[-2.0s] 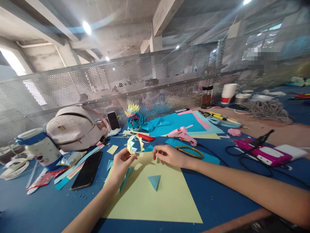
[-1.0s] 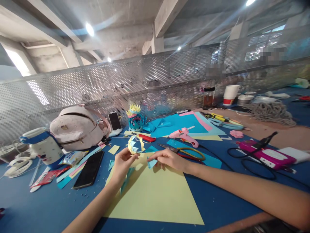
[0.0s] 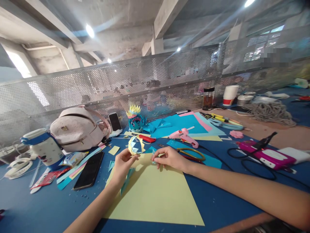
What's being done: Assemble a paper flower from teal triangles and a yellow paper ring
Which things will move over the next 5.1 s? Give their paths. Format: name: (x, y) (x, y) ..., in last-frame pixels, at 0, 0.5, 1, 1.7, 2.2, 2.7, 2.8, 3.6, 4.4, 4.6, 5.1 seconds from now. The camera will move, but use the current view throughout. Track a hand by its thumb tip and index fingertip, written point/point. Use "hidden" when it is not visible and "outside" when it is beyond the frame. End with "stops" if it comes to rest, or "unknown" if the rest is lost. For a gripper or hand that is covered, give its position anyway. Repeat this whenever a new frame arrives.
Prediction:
yellow paper ring with teal points: (136, 145) (137, 146) (139, 148) (151, 164) (150, 162) (148, 155) (148, 154) (145, 154) (144, 153) (144, 153) (148, 152)
left hand: (140, 154)/(138, 153) (141, 155)/(140, 153) (143, 157)/(142, 155) (152, 173)/(149, 174) (151, 170)/(148, 170) (150, 159)/(148, 161) (149, 158)/(148, 161) (147, 156)/(144, 160) (147, 157)/(143, 160) (147, 157)/(144, 161) (149, 160)/(147, 162)
right hand: (152, 159)/(152, 161) (154, 159)/(155, 157) (154, 159)/(158, 158) (157, 165)/(158, 166) (154, 169)/(152, 166) (155, 159)/(155, 165) (156, 156)/(158, 165) (153, 159)/(157, 165) (152, 163)/(155, 163) (153, 163)/(154, 162) (156, 156)/(154, 157)

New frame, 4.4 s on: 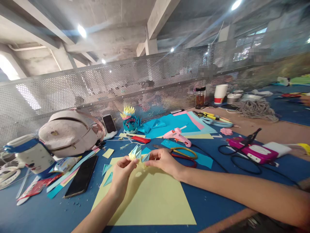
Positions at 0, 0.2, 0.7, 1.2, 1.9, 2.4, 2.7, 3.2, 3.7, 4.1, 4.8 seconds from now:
yellow paper ring with teal points: (135, 155) (135, 155) (139, 153) (143, 160) (140, 158) (139, 155) stops
left hand: (138, 159)/(135, 162) (138, 159)/(135, 163) (140, 162)/(137, 164) (137, 167)/(140, 171) (138, 165)/(137, 168) (140, 161)/(138, 160) stops
right hand: (143, 165)/(146, 164) (143, 165)/(145, 164) (147, 157)/(145, 159) (152, 159)/(149, 160) (151, 159)/(145, 161) (147, 161)/(145, 161) (146, 161)/(145, 160) (145, 161)/(146, 162) (146, 161)/(147, 161) (145, 161)/(145, 162) (144, 163)/(143, 162)

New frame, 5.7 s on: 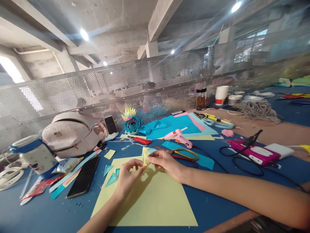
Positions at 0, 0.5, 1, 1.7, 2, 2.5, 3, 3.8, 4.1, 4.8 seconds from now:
teal paper triangle: (150, 159) (149, 162) hidden hidden hidden hidden hidden hidden (148, 165) (152, 166)
left hand: (144, 165)/(145, 167) (144, 164)/(142, 169) (144, 165)/(142, 171) (142, 163)/(142, 167) (141, 162)/(142, 167) (142, 163)/(142, 168) (143, 165)/(143, 170) (143, 166)/(142, 173) (139, 170)/(141, 171) (139, 168)/(141, 173)
right hand: (146, 158)/(148, 160) (146, 155)/(148, 162) (145, 162)/(146, 164) (147, 156)/(152, 163) (147, 156)/(149, 162) (148, 155)/(149, 160) (146, 157)/(152, 163) (147, 164)/(148, 165) (148, 172)/(149, 166) (147, 176)/(152, 169)

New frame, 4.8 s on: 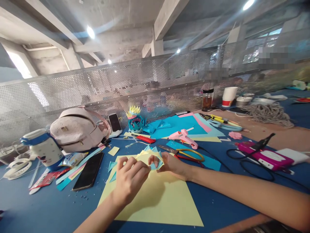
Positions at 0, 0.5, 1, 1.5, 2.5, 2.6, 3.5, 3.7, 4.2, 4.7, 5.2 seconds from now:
yellow paper ring with teal points: (149, 155) (148, 154) (149, 153) (150, 154) (150, 156) (150, 156) (145, 151) (146, 152) (149, 153) (149, 164) (149, 167)
teal paper triangle: (159, 164) (159, 164) (159, 163) (159, 164) (161, 157) (161, 157) hidden hidden hidden hidden hidden
left hand: (147, 166)/(148, 170) (145, 165)/(148, 170) (147, 164)/(148, 168) (146, 163)/(149, 169) (149, 165)/(151, 170) (148, 164)/(150, 170) (146, 159)/(145, 161) (148, 160)/(147, 161) (142, 156)/(136, 148) (143, 158)/(143, 152) (142, 158)/(144, 156)
right hand: (155, 173)/(159, 167) (155, 172)/(158, 166) (156, 173)/(158, 166) (157, 174)/(155, 169) (156, 169)/(156, 164) (156, 168)/(155, 163) (154, 160)/(148, 157) (154, 161)/(151, 161) (156, 154)/(157, 158) (156, 157)/(156, 161) (156, 160)/(157, 164)

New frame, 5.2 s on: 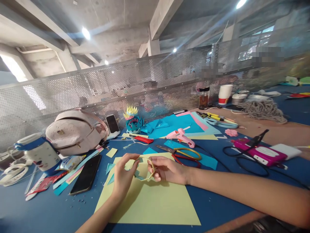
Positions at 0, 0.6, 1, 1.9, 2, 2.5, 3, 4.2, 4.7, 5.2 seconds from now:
yellow paper ring with teal points: (144, 168) (144, 169) (144, 169) (143, 169) (144, 169) (144, 170) (144, 169) (145, 169) (141, 153) (139, 153)
left hand: (138, 159)/(140, 157) (137, 158)/(140, 158) (137, 158)/(140, 158) (137, 159)/(140, 158) (137, 159)/(140, 159) (139, 160)/(140, 162) (137, 159)/(141, 158) (138, 159)/(140, 157) (134, 153)/(142, 149) (139, 156)/(140, 151)

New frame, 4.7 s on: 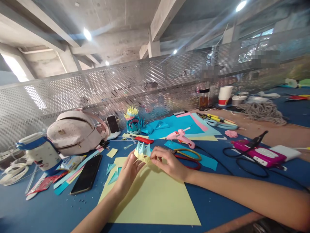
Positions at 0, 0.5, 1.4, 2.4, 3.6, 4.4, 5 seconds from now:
yellow paper ring with teal points: (142, 153) (141, 154) (134, 148) (132, 147) (137, 151) (137, 150) (133, 148)
pink glue gun: (180, 137) (180, 137) (180, 137) (172, 124) (160, 149) stops
left hand: (135, 153)/(143, 149) (140, 156)/(142, 151) (131, 155)/(130, 155) (133, 156)/(132, 155) (138, 159)/(135, 157) (138, 158)/(136, 157) (133, 155)/(134, 152)
right hand: (152, 160)/(152, 164) (151, 163)/(150, 164) (204, 113)/(203, 112) (169, 132)/(169, 135) (159, 154)/(169, 159) (160, 153)/(166, 157) (162, 153)/(167, 154)

